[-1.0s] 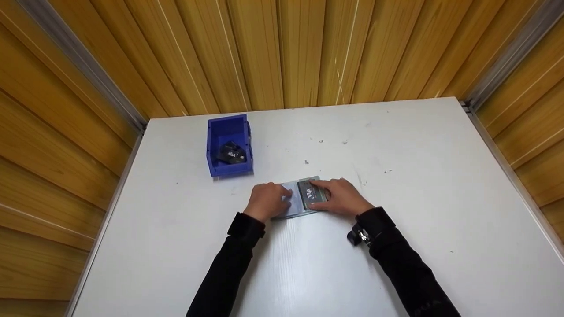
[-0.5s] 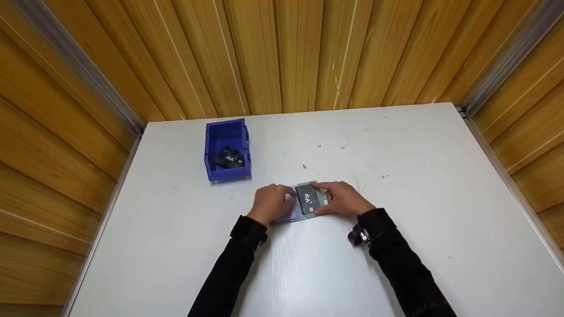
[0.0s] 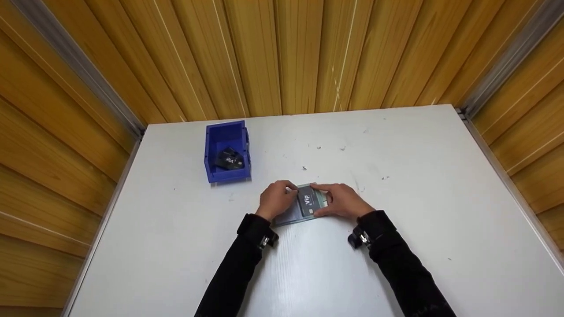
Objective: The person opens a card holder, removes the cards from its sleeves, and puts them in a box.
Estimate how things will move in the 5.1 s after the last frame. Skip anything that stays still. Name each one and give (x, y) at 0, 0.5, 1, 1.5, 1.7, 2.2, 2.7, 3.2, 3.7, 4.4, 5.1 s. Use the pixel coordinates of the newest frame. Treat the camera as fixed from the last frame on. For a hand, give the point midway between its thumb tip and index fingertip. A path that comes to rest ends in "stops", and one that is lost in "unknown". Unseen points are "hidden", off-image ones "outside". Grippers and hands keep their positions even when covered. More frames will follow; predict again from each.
black VIP card: (308, 201) (308, 201) (308, 201) (308, 201) (308, 201) (308, 200) (304, 200) (286, 199) (266, 167) (223, 152) (225, 158)
left hand: (301, 194) (298, 192) (298, 192) (299, 197) (302, 203) (305, 210) (300, 209) (282, 207) (264, 177) (228, 161) (229, 172)

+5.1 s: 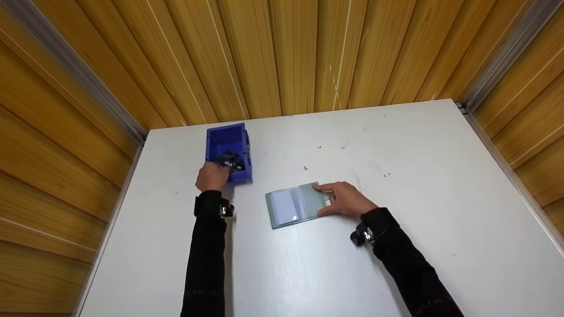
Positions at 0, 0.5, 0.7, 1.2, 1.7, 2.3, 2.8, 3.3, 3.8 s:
left hand: (230, 174) (228, 178) (231, 176) (234, 173) (259, 185) (279, 211) (281, 202) (292, 205) (289, 208)
right hand: (319, 202) (319, 203) (319, 203) (319, 203) (319, 203) (321, 212) (320, 210) (303, 213) (318, 209)

